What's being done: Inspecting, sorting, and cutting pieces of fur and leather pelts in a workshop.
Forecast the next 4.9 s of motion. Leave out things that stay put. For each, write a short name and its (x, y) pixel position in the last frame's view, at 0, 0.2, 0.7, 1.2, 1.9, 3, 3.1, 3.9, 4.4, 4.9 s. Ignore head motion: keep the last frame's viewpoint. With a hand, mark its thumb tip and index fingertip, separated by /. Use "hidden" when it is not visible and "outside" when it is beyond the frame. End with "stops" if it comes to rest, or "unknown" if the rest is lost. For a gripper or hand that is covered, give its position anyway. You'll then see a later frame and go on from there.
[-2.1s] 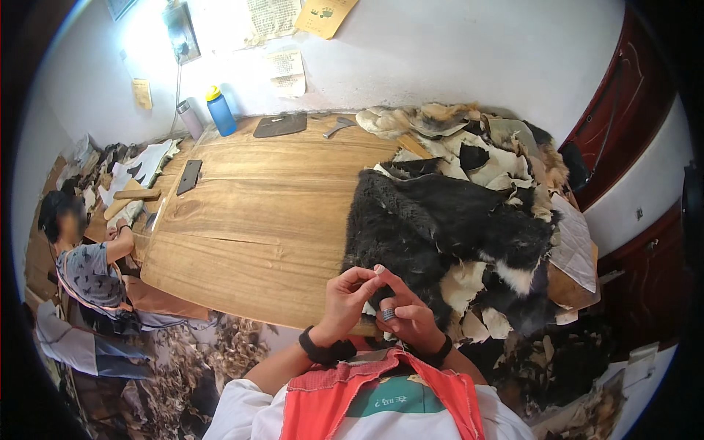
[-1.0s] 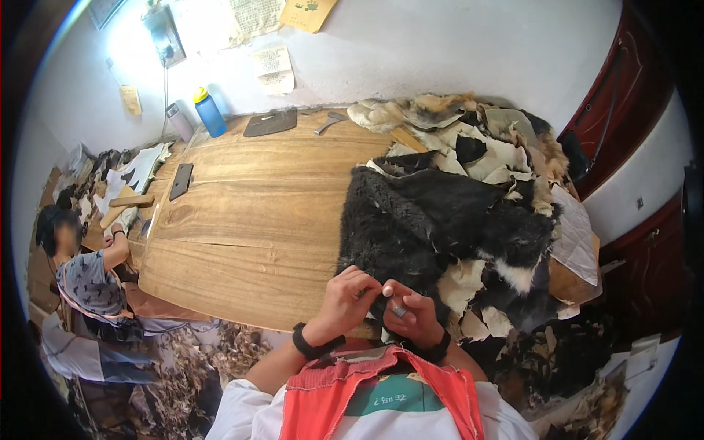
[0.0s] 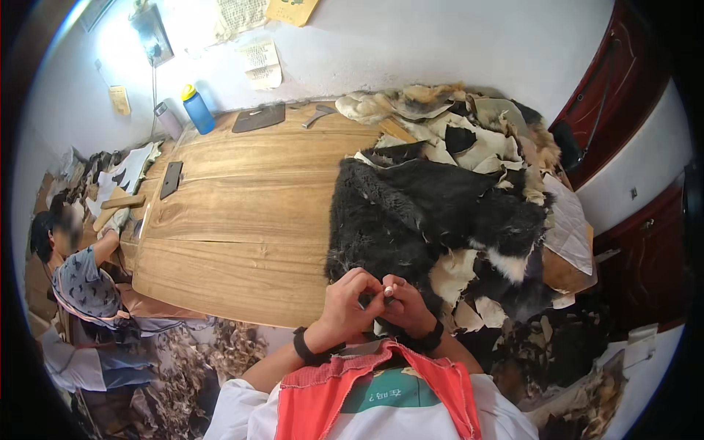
broad black fur pelt with pale underside: (394, 218) (394, 218) (394, 218) (394, 218) (394, 218) (394, 218) (394, 218) (394, 218) (394, 218) (397, 233)
left hand: (381, 294)/(377, 290) (375, 289)/(372, 286) (309, 238)/(346, 232) (325, 243)/(365, 248) (362, 263)/(365, 286) (376, 275)/(386, 262) (377, 274)/(387, 262) (360, 264)/(371, 257) (449, 268)/(454, 246) (434, 212)/(427, 209)
right hand: (393, 284)/(389, 293) (401, 284)/(388, 297) (363, 322)/(339, 291) (361, 304)/(346, 277) (354, 306)/(347, 280) (404, 289)/(368, 270) (404, 289)/(369, 270) (406, 277)/(404, 282) (472, 280)/(476, 279) (422, 307)/(436, 299)

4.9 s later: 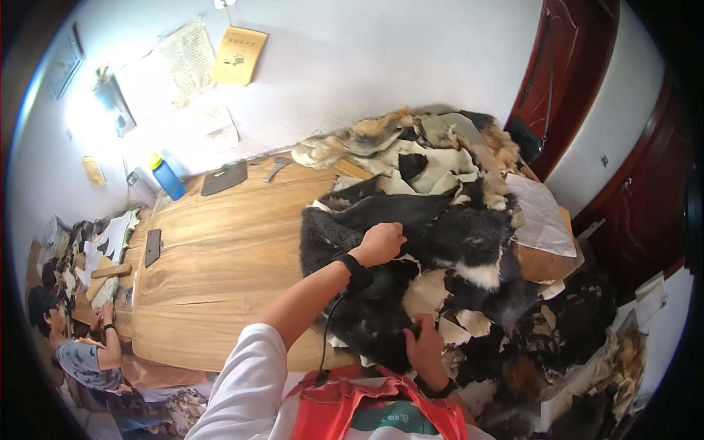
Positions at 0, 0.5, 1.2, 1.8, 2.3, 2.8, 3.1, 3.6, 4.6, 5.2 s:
broad black fur pelt with pale underside: (365, 269) (282, 256) (268, 278) (294, 323) stops
shaggy black fur pelt with pale underside: (468, 240) (468, 240) (386, 253) (360, 242) (228, 272) (205, 267) stops
long sleek black pelt with pale underside: hidden hidden hidden hidden (400, 267) (400, 267) (395, 267) (379, 252) (345, 280) (339, 279)
left hand: (399, 241)/(392, 240) (242, 191)/(253, 186) (266, 328)/(273, 312) (229, 336)/(234, 333) (234, 366)/(242, 366) (243, 332)/(238, 309) (239, 337)/(233, 315) (202, 314)/(213, 305) (194, 299)/(183, 281) (197, 276)/(188, 277)
right hand: (405, 332)/(417, 322) (276, 312)/(283, 303) (451, 269)/(464, 269) (423, 171)/(423, 171) (204, 305)/(208, 296) (456, 296)/(473, 296) (443, 296)/(465, 291) (267, 245)/(272, 242) (496, 243)/(510, 224) (475, 238)/(487, 221)

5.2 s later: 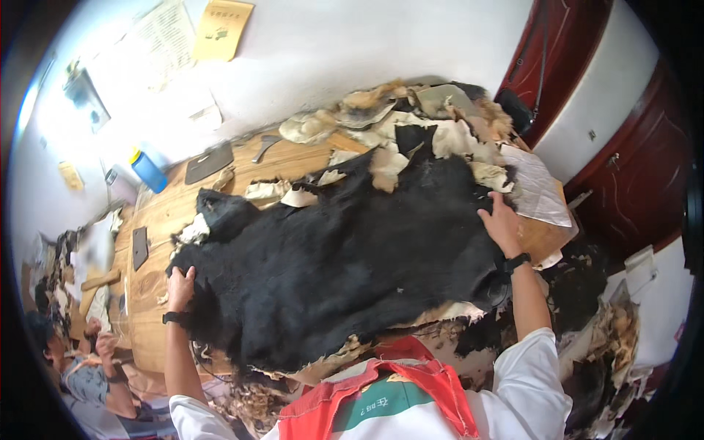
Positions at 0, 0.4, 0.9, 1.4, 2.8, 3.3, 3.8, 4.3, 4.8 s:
shaggy black fur pelt with pale underside: (207, 265) (207, 265) (207, 265) (207, 265) (207, 265) (327, 215) (283, 210) (311, 260) (311, 258)
long sleek black pelt with pale underside: (347, 258) (349, 264) (319, 133) (323, 248) (306, 127) (290, 137) stops
left hand: (192, 271)/(181, 272) (183, 266)/(186, 274) (82, 205)/(87, 202) (177, 302)/(180, 311) (186, 221)/(176, 203) (205, 330)/(194, 311) (117, 327)/(99, 320) (128, 245)/(115, 235) (201, 287)/(189, 284)
right hand: (480, 209)/(491, 192) (507, 199)/(507, 183) (570, 89)/(560, 74) (494, 222)/(494, 209) (423, 141)/(421, 121) (488, 260)/(475, 244) (556, 206)/(565, 186) (467, 152)/(469, 121) (463, 236)/(474, 217)

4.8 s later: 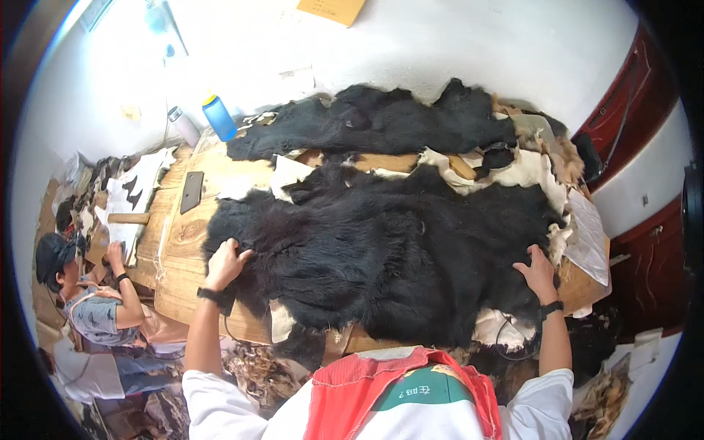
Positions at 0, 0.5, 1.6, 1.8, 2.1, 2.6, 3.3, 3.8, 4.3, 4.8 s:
broad black fur pelt with pale underside: (299, 339) (299, 339) (299, 339) (299, 339) (422, 254) (426, 247) (354, 256) (356, 253) (357, 267) (353, 269)
shaggy black fur pelt with pale underside: (380, 253) (378, 256) (383, 115) (365, 128) stops
left hand: (246, 253)/(232, 247) (221, 247)/(220, 259) (191, 142)/(202, 140) (232, 231)/(236, 235) (281, 282)/(283, 286) (264, 259)/(271, 257) (133, 275)/(138, 254) (233, 290)/(214, 274) (209, 284)/(202, 279) (209, 248)/(200, 255)
right hand: (514, 264)/(528, 249) (530, 252)/(538, 247) (562, 124)/(562, 124) (556, 232)/(558, 232) (536, 275)/(543, 277) (567, 242)/(566, 232) (549, 184)/(543, 182) (490, 278)/(506, 258) (496, 302)/(507, 287) (490, 256)/(504, 242)

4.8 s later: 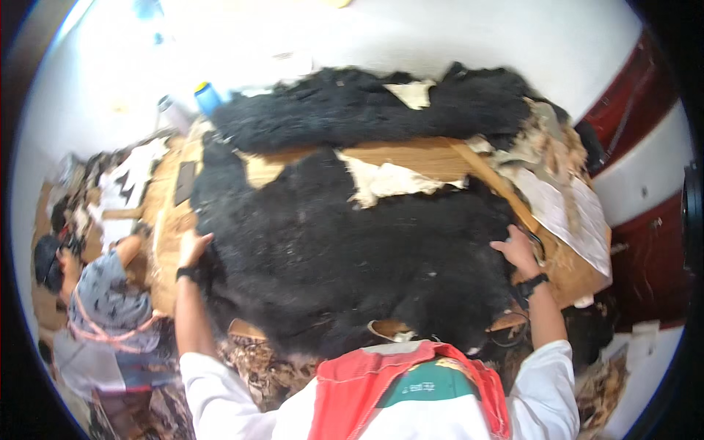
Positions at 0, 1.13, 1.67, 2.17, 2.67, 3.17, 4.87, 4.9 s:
broad black fur pelt with pale underside: (354, 255) (337, 264) (343, 256) (350, 259) (338, 263) (335, 268) (319, 254) (319, 252)
large black-handled scissors: (535, 242) (535, 242) (535, 242) (535, 242) (525, 237) (529, 247) (314, 226) (318, 225)
left hand: (206, 237)/(198, 245) (244, 217)/(235, 223) (330, 257)/(331, 233) (323, 256)/(328, 229) (335, 351)/(338, 324) (344, 355)/(352, 338) (302, 204)/(305, 198) (302, 203)/(304, 198)
right hand: (493, 243)/(507, 229) (512, 232)/(521, 225) (509, 234)/(519, 228) (504, 234)/(515, 228) (538, 238)/(543, 233) (536, 255)/(538, 240) (343, 258)/(354, 250) (345, 259)/(356, 251)

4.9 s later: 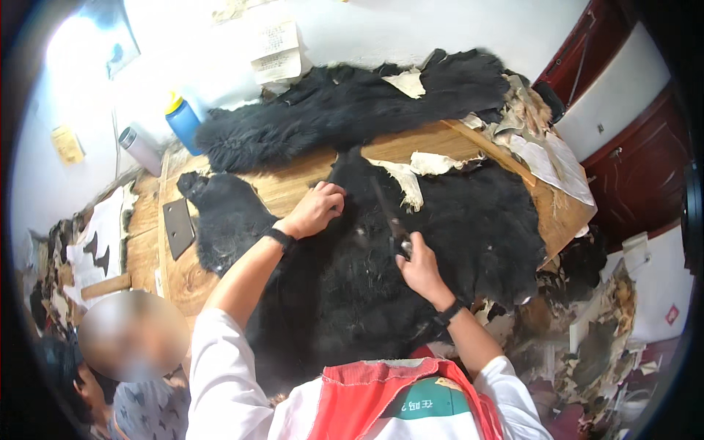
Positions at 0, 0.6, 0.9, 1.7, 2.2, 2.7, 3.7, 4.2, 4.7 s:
broad black fur pelt with pale underside: (368, 258) (361, 259) (356, 267) (359, 265) (364, 268) (364, 265) (351, 261) (358, 268) (377, 270)
large black-handled scissors: (397, 229) (403, 232) (397, 230) (415, 268) (413, 274) (404, 270) (391, 263) (455, 233) (456, 281)
small narrow fur strip: hidden hidden hidden hidden hidden (354, 230) (361, 226) (393, 210) (393, 210)
left hand: (337, 213)/(339, 207) (356, 232)/(366, 220) (360, 236)/(362, 230) (361, 247)/(364, 238) (359, 244)/(362, 236) (340, 231)/(344, 222) (341, 227)/(344, 219) (281, 233)/(277, 222) (358, 320)/(362, 307)
right hand: (400, 256)/(411, 245) (394, 255)/(408, 243) (393, 249)/(404, 238) (418, 292)/(444, 269) (417, 297)/(440, 275) (407, 294)/(431, 275) (382, 286)/(410, 274) (441, 251)/(461, 252) (455, 297)/(465, 289)

